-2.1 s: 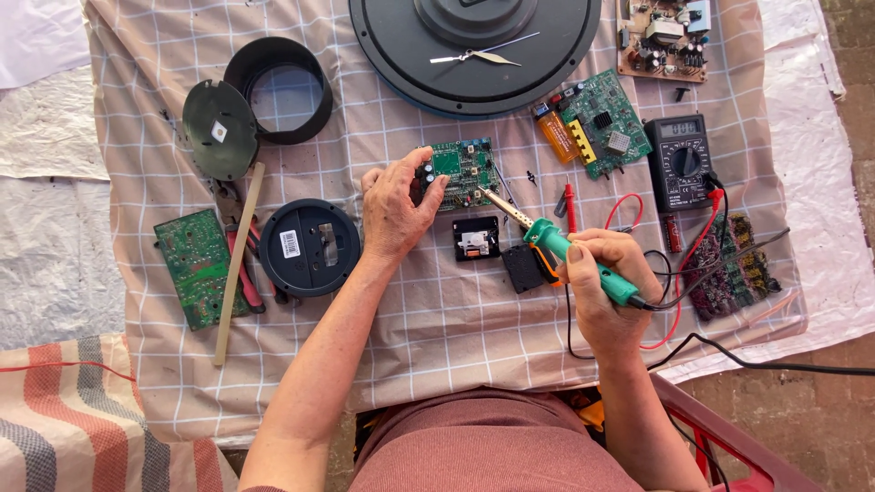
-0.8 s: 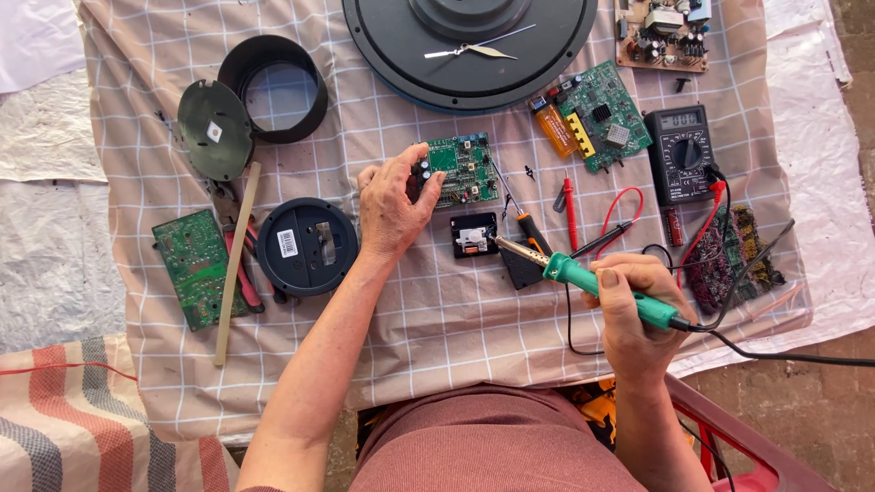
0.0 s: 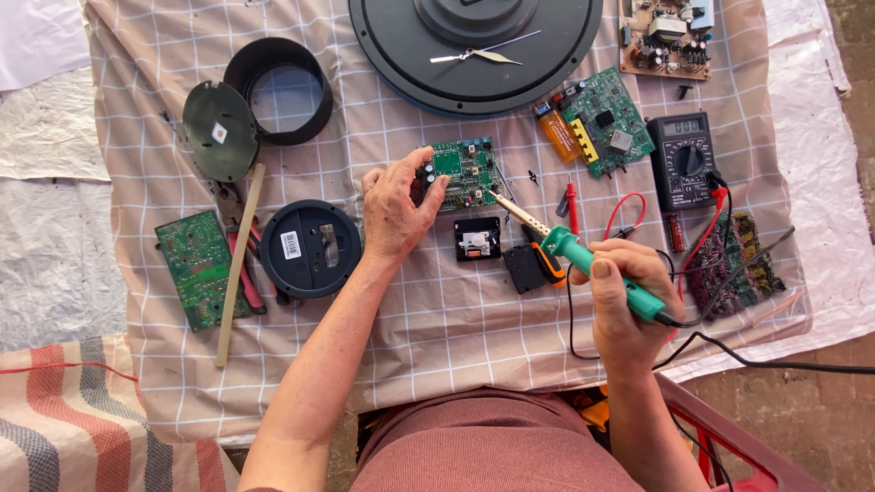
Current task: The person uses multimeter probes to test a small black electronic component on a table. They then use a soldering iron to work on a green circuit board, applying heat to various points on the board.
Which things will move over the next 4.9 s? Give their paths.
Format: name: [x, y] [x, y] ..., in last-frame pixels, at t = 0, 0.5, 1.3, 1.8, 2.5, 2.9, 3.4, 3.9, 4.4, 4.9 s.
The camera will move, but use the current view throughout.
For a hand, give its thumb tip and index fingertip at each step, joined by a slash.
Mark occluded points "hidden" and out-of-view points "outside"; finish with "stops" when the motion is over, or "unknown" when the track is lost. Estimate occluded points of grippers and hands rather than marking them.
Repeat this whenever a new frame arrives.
green soldering iron: [577, 254] [570, 252] [569, 253] [570, 252] [602, 294] [596, 289] [591, 285] [589, 285] [596, 266] [573, 256]
right hand: [600, 258]/[600, 261] [591, 256]/[593, 257] [588, 252]/[590, 260] [589, 250]/[592, 259] [627, 285]/[626, 297] [623, 280]/[619, 294] [617, 276]/[613, 290] [616, 276]/[613, 290] [624, 273]/[623, 273] [593, 260]/[596, 261]

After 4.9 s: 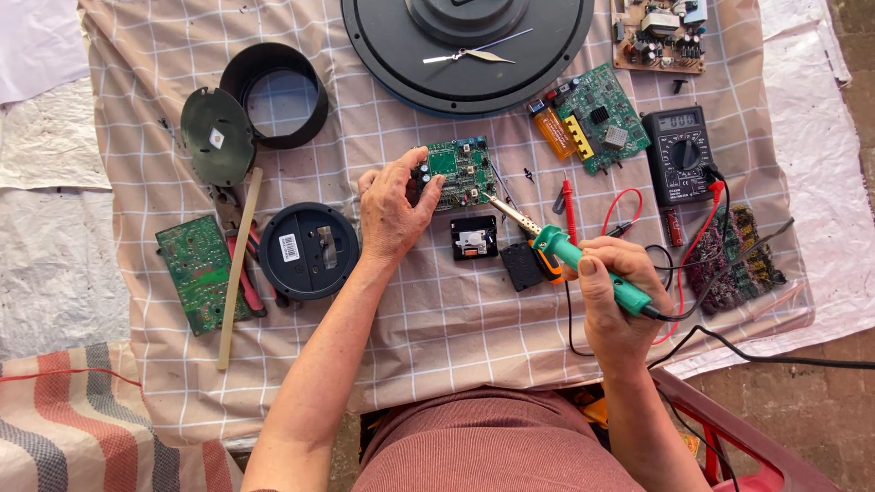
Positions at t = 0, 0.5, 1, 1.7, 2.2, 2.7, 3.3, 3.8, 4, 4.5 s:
green soldering iron: [567, 251] [564, 252] [563, 253] [566, 253] [565, 255] [565, 254] [601, 286] [589, 283] stops
right hand: [587, 255]/[591, 256] [585, 254]/[587, 258] [582, 254]/[585, 261] [582, 255]/[586, 259] [583, 254]/[588, 259] [582, 254]/[586, 260] [630, 276]/[628, 289] [613, 273]/[610, 287] [611, 271]/[608, 287] [607, 269]/[605, 286]

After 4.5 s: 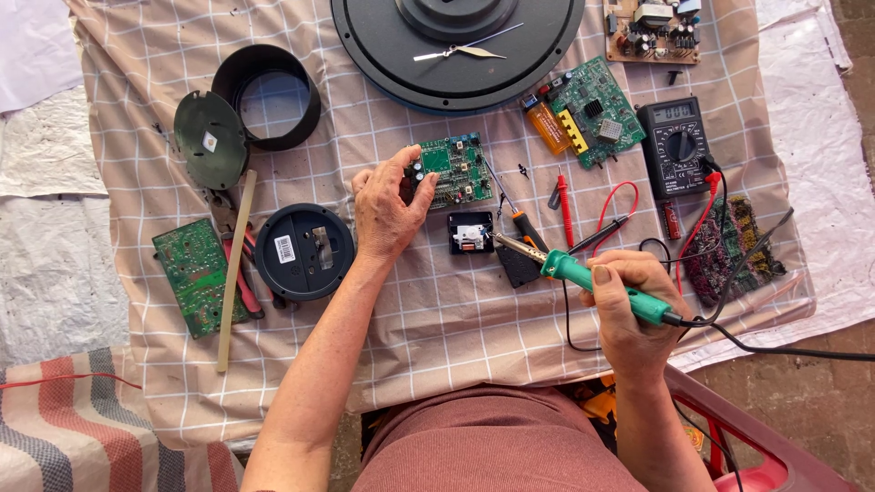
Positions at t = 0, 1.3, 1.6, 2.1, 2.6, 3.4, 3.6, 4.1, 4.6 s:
green soldering iron: [578, 275] [663, 225] [657, 221] [648, 219] [643, 218] stops
right hand: [601, 264]/[599, 280] [676, 227]/[679, 231] [669, 225]/[672, 227] [658, 222]/[661, 230] [653, 221]/[656, 223] stops

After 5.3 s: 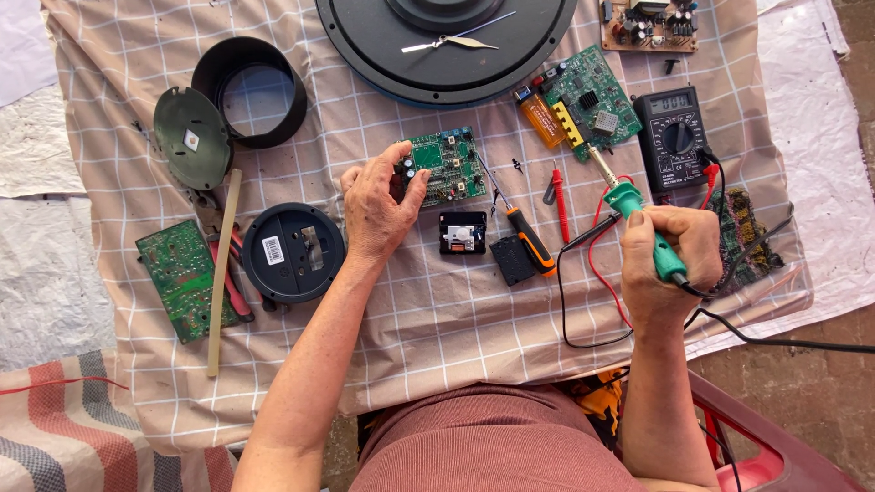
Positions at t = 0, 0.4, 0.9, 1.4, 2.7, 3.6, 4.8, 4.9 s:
green soldering iron: [636, 213] [634, 213] [634, 214] [634, 215] [574, 287] [570, 286] [572, 279] [572, 279]
right hand: [646, 215]/[647, 221] [643, 216]/[646, 222] [645, 217]/[644, 223] [644, 217]/[644, 224] [603, 281]/[602, 296] [593, 279]/[594, 291] [595, 270]/[596, 285] [595, 268]/[596, 285]

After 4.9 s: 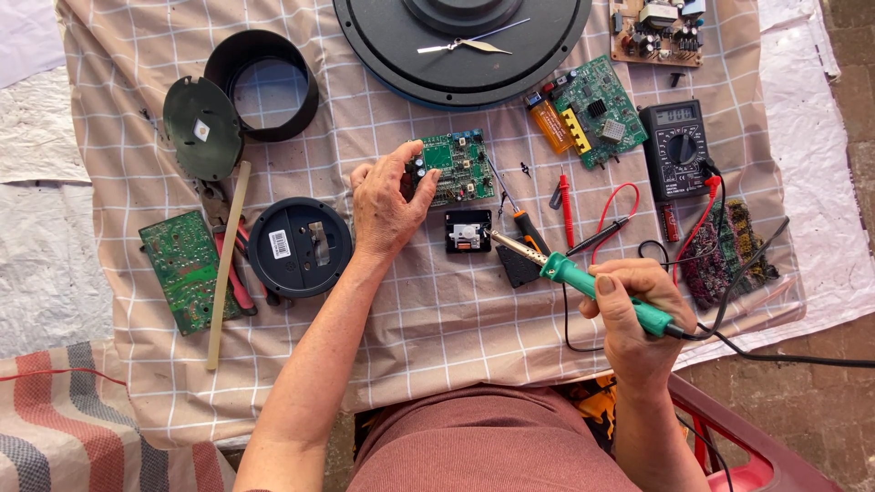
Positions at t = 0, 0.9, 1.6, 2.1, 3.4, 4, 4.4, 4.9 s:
green soldering iron: [581, 280] [679, 225] [648, 225] [639, 226] [577, 276] [561, 290] [565, 286] [573, 286]
right hand: [604, 271]/[604, 287] [698, 245]/[696, 250] [662, 229]/[663, 234] [649, 229]/[647, 236] [607, 270]/[603, 282] [591, 281]/[589, 290] [593, 276]/[592, 286] [606, 278]/[603, 288]

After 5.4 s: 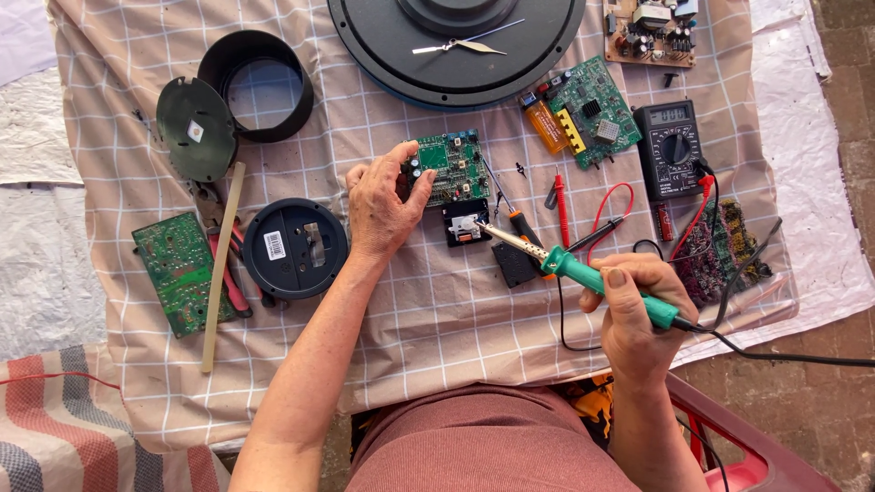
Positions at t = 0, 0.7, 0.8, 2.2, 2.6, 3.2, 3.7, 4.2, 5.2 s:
green soldering iron: [580, 272] [572, 271] [572, 271] [572, 272] [574, 273] [584, 271] [659, 222] [647, 222] [643, 220]
right hand: [613, 267]/[611, 279] [604, 265]/[603, 278] [601, 264]/[599, 278] [601, 266]/[599, 280] [604, 267]/[604, 281] [618, 266]/[616, 280] [677, 232]/[678, 240] [661, 227]/[663, 232] [653, 225]/[656, 231]

